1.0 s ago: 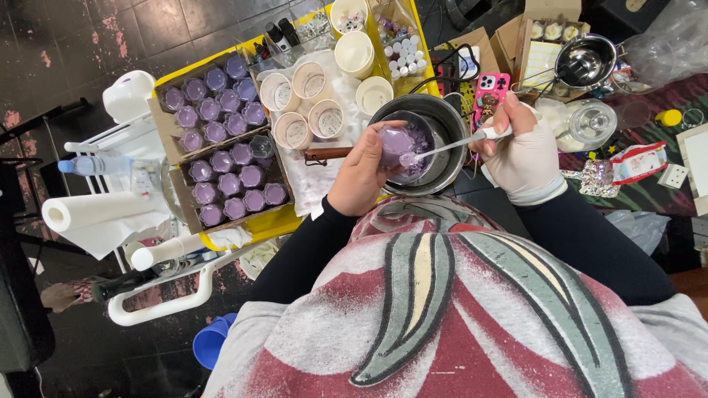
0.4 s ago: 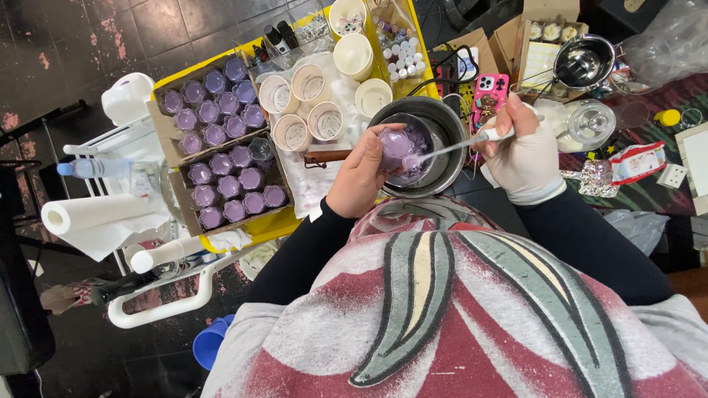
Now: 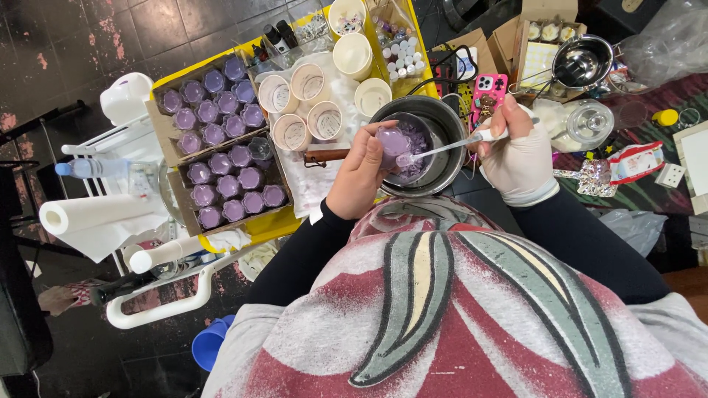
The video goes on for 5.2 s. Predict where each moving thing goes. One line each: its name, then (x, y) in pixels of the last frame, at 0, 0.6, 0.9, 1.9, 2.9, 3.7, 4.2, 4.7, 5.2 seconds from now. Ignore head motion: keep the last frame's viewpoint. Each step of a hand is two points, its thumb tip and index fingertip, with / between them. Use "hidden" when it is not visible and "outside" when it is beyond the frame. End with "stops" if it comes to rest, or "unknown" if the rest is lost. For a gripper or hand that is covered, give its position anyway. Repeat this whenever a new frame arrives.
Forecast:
small hexagonal glass of purple wax: (393, 147) (396, 149) (393, 148) (390, 153) (387, 156) (391, 157) (387, 162) (402, 177) (402, 163)
metal spatula with white handle: (462, 144) (463, 139) (465, 146) (496, 139) (455, 170) (427, 181) (417, 181) hidden hidden
left hand: (372, 139)/(394, 127) (377, 141)/(395, 128) (371, 138)/(392, 127) (369, 140)/(399, 138) (370, 127)/(393, 137) (380, 125)/(398, 140) (378, 133)/(397, 148) (395, 144)/(409, 160) (394, 136)/(410, 145)
right hand: (514, 98)/(504, 132) (520, 99)/(507, 132) (516, 105)/(505, 136) (550, 100)/(543, 140) (489, 202)/(489, 188) (433, 238)/(455, 217) (428, 225)/(450, 214) (420, 200)/(435, 192) (463, 196)/(451, 171)

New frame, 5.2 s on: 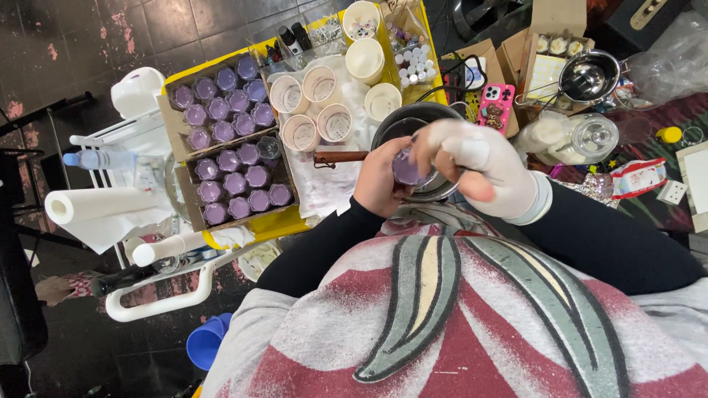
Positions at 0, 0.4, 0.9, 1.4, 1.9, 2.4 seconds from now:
metal spatula with white handle: hidden hidden (427, 163) (428, 181) (465, 162) hidden
left hand: (401, 140)/(417, 149) (402, 136)/(417, 150) (401, 138)/(420, 153) (402, 138)/(419, 153) (399, 143)/(411, 154) (383, 129)/(402, 141)
right hand: (470, 198)/(458, 175) (523, 173)/(471, 179) (505, 179)/(477, 186) (486, 222)/(474, 216) (512, 149)/(493, 141) (480, 189)/(457, 197)

